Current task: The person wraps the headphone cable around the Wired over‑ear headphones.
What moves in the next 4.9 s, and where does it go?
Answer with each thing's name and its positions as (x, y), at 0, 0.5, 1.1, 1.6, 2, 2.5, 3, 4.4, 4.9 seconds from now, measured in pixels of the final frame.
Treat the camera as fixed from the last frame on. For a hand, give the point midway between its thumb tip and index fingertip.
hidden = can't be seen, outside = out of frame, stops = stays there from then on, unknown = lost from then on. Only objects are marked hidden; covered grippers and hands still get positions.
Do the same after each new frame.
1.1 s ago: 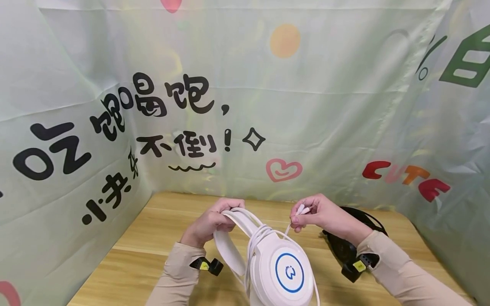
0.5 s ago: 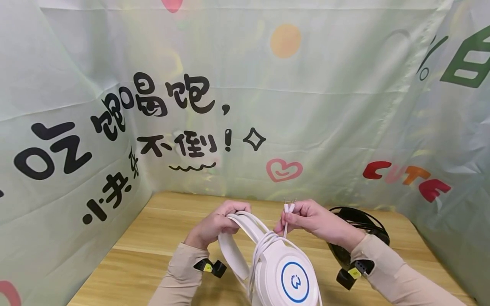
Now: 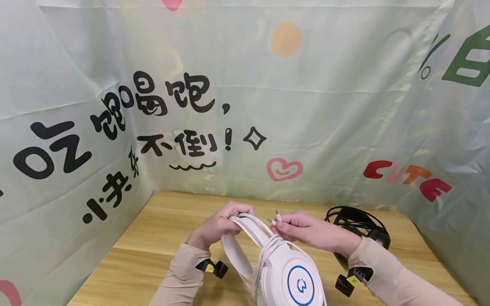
left hand: (248, 232) (247, 233) (248, 233) (255, 234) (258, 233) (258, 231) stops
right hand: (282, 234) (283, 230) (275, 234) (283, 240) (283, 240) (286, 237) (287, 241) (287, 246) (286, 238)

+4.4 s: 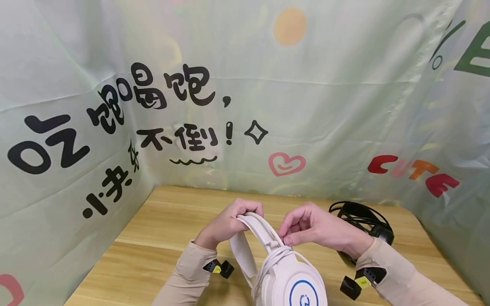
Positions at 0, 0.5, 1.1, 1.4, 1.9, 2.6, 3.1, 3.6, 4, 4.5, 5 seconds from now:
white wired over-ear headphones: (279, 271) (279, 268) (279, 264) (279, 260) (279, 255) (278, 239) (273, 223) (265, 216) (261, 220) (258, 227) (257, 231)
left hand: (259, 228) (257, 226) (259, 224) (254, 221) (251, 219) (251, 204) (248, 197) (242, 199) (239, 205) (240, 215) (239, 223)
right hand: (288, 243) (287, 235) (287, 229) (290, 225) (300, 218) (330, 214) (343, 221) (352, 228) (350, 231) stops

